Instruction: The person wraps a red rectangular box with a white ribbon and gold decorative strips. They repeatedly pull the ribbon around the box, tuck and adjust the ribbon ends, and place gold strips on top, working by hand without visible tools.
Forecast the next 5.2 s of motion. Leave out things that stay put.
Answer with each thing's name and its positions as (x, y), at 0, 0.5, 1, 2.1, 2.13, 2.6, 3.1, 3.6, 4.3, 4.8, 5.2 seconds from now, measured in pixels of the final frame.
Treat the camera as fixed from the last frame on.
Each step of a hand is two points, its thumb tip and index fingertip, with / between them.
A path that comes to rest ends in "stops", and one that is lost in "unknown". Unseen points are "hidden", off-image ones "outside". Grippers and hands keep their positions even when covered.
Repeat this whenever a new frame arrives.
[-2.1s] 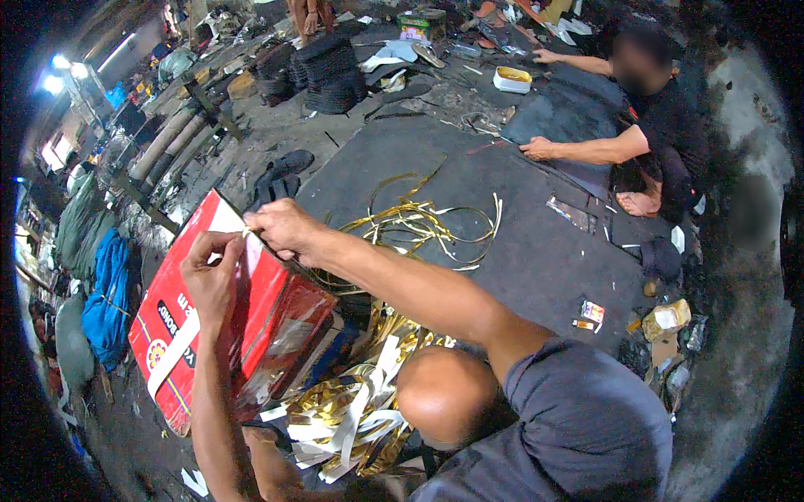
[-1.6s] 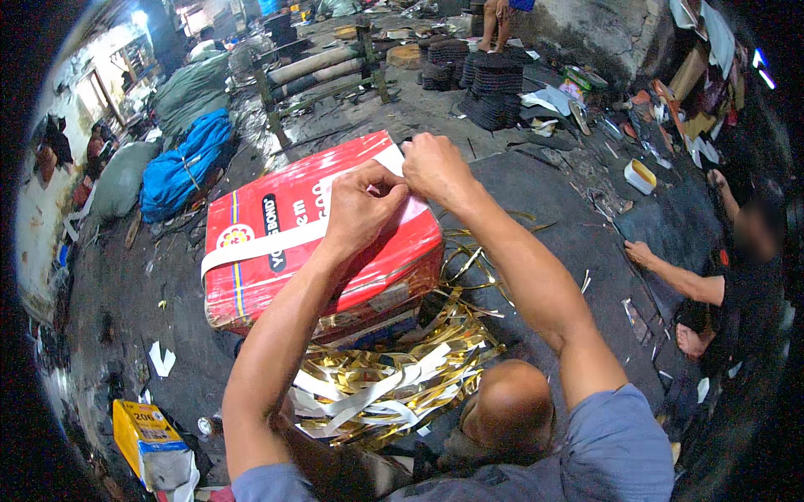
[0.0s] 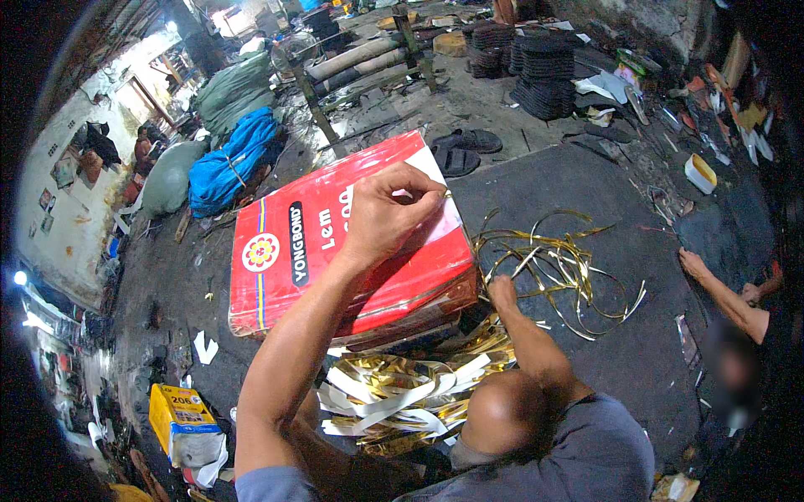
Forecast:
gold and white strip: (470, 245) (490, 242) (541, 231) (550, 267) (536, 275) hidden hidden hidden hidden hidden hidden
gold and white strip: hidden hidden hidden hidden hidden (424, 364) (335, 324) (332, 230) (347, 233) stops
left hand: (472, 182)/(473, 183) (454, 197)/(467, 187) (452, 201)/(463, 191) (480, 214)/(484, 161) (476, 214)/(481, 162) (412, 409)/(427, 366) (293, 331)/(280, 318) (285, 195)/(278, 167) (458, 192)/(459, 184) (464, 193)/(458, 187) (458, 190)/(455, 187)
right hand: (510, 278)/(512, 281) (518, 283)/(522, 281) (527, 281)/(531, 283) (585, 278)/(589, 283) (559, 287)/(564, 289) (442, 375)/(444, 366) (407, 334)/(406, 288) (437, 191)/(441, 176) (472, 188)/(476, 177) (476, 191)/(479, 180) (476, 184)/(482, 176)

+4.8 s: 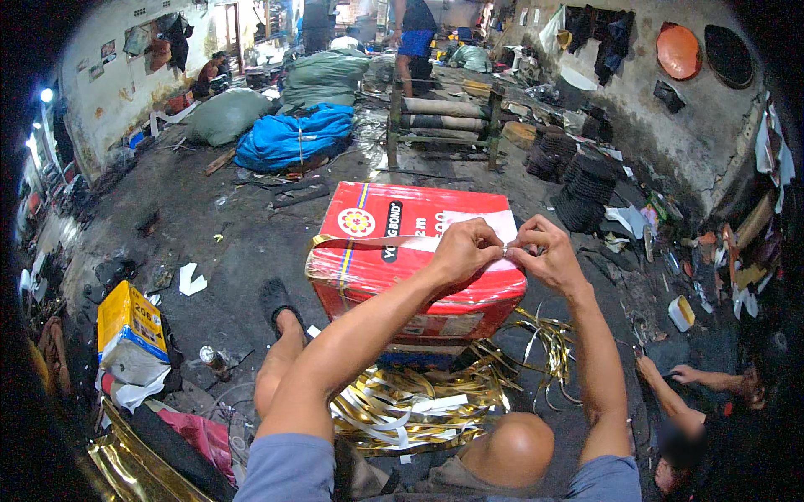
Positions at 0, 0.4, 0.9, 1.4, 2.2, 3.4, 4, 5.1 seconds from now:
gold and white strip: (404, 242) (403, 244) (411, 248) (413, 248) (394, 253) (482, 300) (528, 307) hidden
left hand: (500, 252)/(496, 247) (498, 248)/(495, 246) (506, 247)/(502, 247) (512, 244)/(509, 248) (503, 246)/(501, 245) (500, 247)/(501, 245) (494, 253)/(503, 247) (454, 380)/(450, 348)
right hand: (510, 253)/(514, 247) (510, 249)/(514, 246) (518, 235)/(512, 252) (530, 227)/(518, 249) (495, 259)/(491, 270) (484, 349)/(489, 348) (502, 354)/(507, 352) (433, 387)/(425, 390)

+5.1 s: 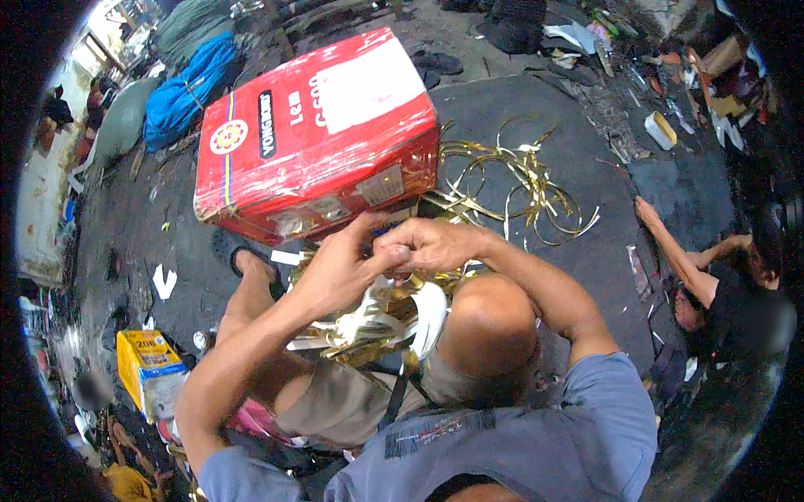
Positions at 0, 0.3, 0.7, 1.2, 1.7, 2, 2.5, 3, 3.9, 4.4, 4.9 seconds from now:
gold and white strip: (381, 279) (335, 225) (192, 194) (272, 132) (292, 127) (286, 125) (286, 121) (294, 129) (313, 127) (309, 138) (314, 139)
left hand: (401, 255)/(389, 218) (295, 234)/(292, 247) (120, 185)/(121, 195) (338, 86)/(333, 53) (404, 85)/(399, 80) (413, 88)/(412, 86) (410, 85)/(408, 83) (408, 85)/(400, 84) (424, 74)/(421, 79) (418, 84)/(417, 85) (418, 84)/(415, 83)
right hand: (386, 270)/(384, 274) (370, 232)/(371, 232) (396, 212)/(396, 198) (401, 84)/(407, 69) (419, 85)/(419, 72) (428, 88)/(426, 77) (431, 74)/(434, 70) (421, 70)/(430, 79) (439, 38)/(437, 76) (426, 66)/(429, 84) (430, 128)/(432, 140)

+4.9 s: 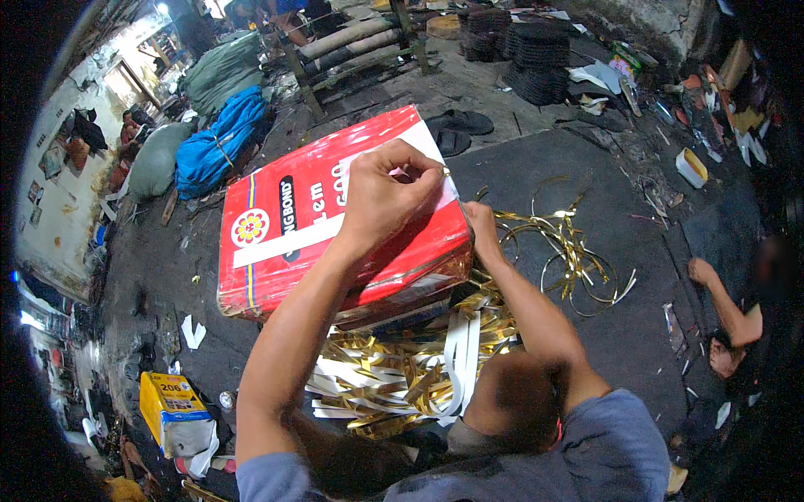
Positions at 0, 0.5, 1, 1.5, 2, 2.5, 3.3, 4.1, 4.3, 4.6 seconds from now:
gold and white strip: (333, 227) (458, 228) (453, 235) (480, 211) (475, 204) (490, 212) hidden hidden hidden hidden
gold and white strip: (457, 345) (457, 345) (457, 345) (457, 345) (457, 345) (457, 345) (462, 350) (347, 328) (304, 237) (276, 227)
left hand: (435, 175)/(433, 174) (431, 177)/(430, 179) (419, 186)/(423, 181) (429, 189)/(434, 182) (433, 197)/(437, 184) (430, 186)/(433, 177) (457, 255)/(474, 229) (305, 311)/(304, 307) (231, 260)/(227, 251) (363, 193)/(355, 152)
right hand: (455, 203)/(458, 215) (481, 272)/(483, 274) (480, 271)/(482, 277) (504, 138)/(495, 144) (448, 136)/(459, 150) (456, 134)/(460, 146) (469, 341)/(473, 345) (447, 300)/(455, 300) (419, 201)/(427, 200) (414, 181)/(416, 165)

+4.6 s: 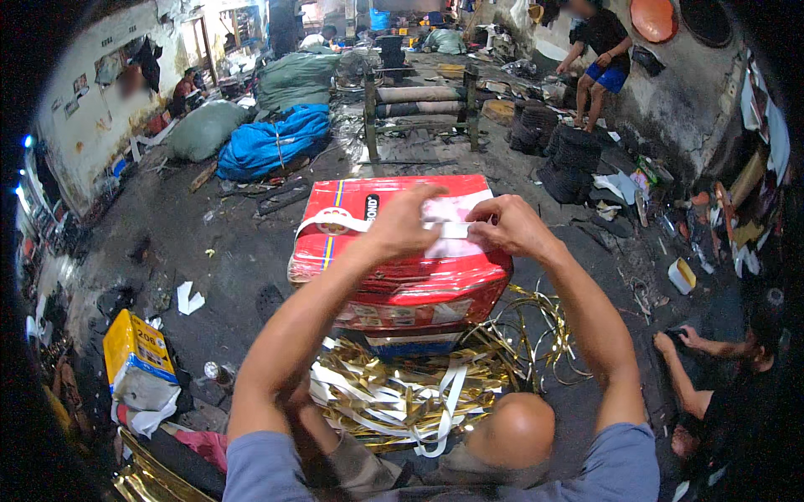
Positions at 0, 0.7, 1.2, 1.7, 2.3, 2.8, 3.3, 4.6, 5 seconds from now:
gold and white strip: (364, 226) (389, 234) (384, 235) (376, 233) (396, 233) (402, 236) (406, 242) (494, 282) (516, 315)
left hand: (438, 227)/(440, 195) (477, 234)/(474, 229) (476, 227)/(471, 228) (488, 223)/(483, 222) (499, 220)/(493, 222) (493, 224)/(490, 224) (490, 224)/(487, 225) (485, 229)/(494, 225) (496, 225)/(502, 221)
right hand: (478, 230)/(480, 220) (490, 237)/(491, 228) (486, 224)/(487, 220) (495, 214)/(503, 227) (523, 202)/(510, 226) (495, 206)/(495, 222) (484, 253)/(481, 264) (488, 334)/(488, 335) (515, 331)/(520, 334)

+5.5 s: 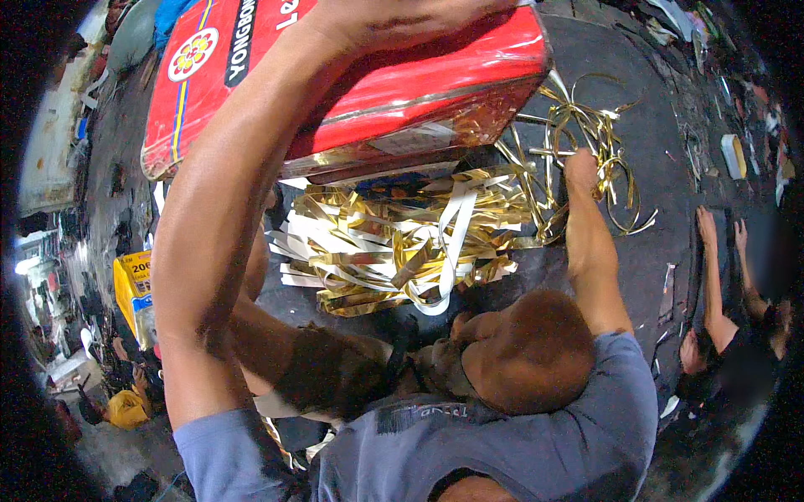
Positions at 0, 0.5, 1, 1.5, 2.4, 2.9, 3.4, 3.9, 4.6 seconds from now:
gold and white strip: (456, 245) (442, 240) (236, 288) (155, 101) (218, 50) (233, 52) (244, 51) (251, 58) (266, 53)
left hand: outside (549, 72)/(558, 31) (241, 157)/(233, 161) (265, 16)/outside outside outside outside outside outside
right hand: (576, 155)/(579, 157) (443, 231)/(447, 222) (443, 198)/(444, 183) outside outside outside outside outside outside/(489, 5)

